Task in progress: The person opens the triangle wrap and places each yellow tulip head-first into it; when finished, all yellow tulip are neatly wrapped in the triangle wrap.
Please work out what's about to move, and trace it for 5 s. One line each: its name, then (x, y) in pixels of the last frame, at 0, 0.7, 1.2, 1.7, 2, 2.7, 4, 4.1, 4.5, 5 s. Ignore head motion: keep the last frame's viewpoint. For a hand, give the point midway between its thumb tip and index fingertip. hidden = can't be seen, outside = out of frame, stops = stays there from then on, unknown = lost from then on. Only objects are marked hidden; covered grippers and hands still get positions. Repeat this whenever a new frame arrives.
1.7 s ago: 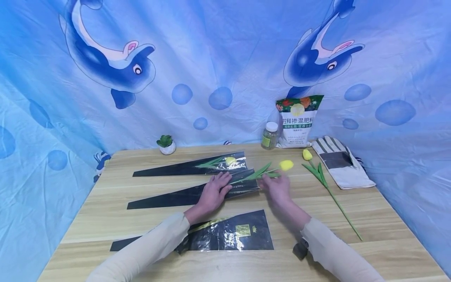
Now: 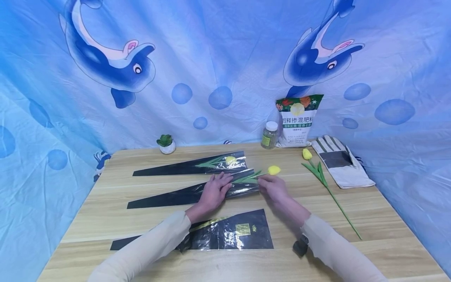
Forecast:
yellow tulip with green stem: (237, 181) (236, 185) (235, 186) (231, 187) (226, 188) (211, 189) (207, 190) stops
left hand: (228, 182) (229, 183) (229, 184) (230, 184) (230, 184) (233, 184) (229, 191) (230, 196) (236, 218) (240, 228)
right hand: (254, 180) (256, 187) (275, 174) (269, 179) (262, 181) (254, 182) (272, 177) (275, 180) (280, 197) (280, 202)

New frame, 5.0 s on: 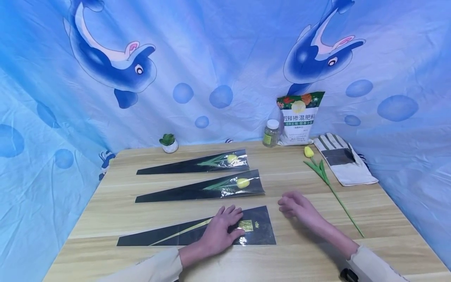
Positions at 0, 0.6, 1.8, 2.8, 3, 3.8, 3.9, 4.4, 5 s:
black triangular flower wrap: (209, 231) (209, 230) (209, 229) (209, 225) (210, 225) (208, 224) stops
left hand: (240, 225) (238, 225) (240, 220) (246, 217) stops
right hand: (280, 199) (279, 200) (271, 203) (267, 204) (270, 203) (296, 183) (305, 178) (324, 172) (326, 176)

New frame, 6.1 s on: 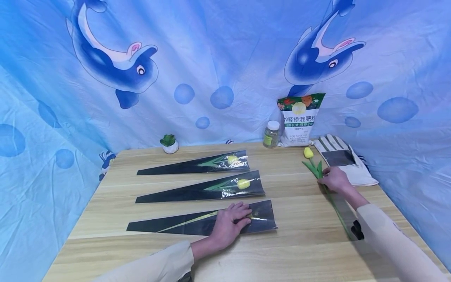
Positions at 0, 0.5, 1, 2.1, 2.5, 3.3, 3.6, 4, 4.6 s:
yellow tulip with green stem: (324, 185) (322, 186) (317, 187) (316, 175) (315, 176) (306, 186) (302, 188) (297, 194) (290, 200)
right hand: (321, 179) (317, 180) (312, 176) (323, 166) (321, 168) (314, 178) (306, 184) (302, 190) (292, 198)

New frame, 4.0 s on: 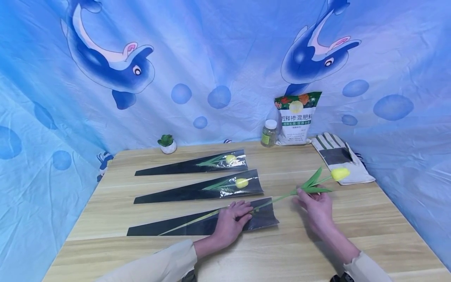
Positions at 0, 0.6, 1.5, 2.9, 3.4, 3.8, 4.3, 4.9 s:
yellow tulip with green stem: (295, 192) (288, 198) (279, 202) (270, 204) (265, 204) (261, 207) (257, 207) (257, 207)
right hand: (299, 188) (289, 196) (280, 201) (290, 199) (284, 201) (283, 209) (282, 209) (302, 197)

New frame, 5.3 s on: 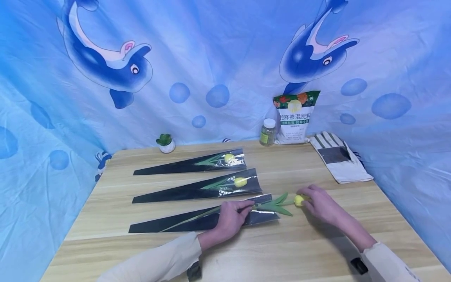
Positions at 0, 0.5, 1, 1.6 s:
yellow tulip with green stem: (254, 207) (244, 208) (232, 209) (221, 210)
right hand: (298, 200) (287, 203) (279, 203) (277, 198)

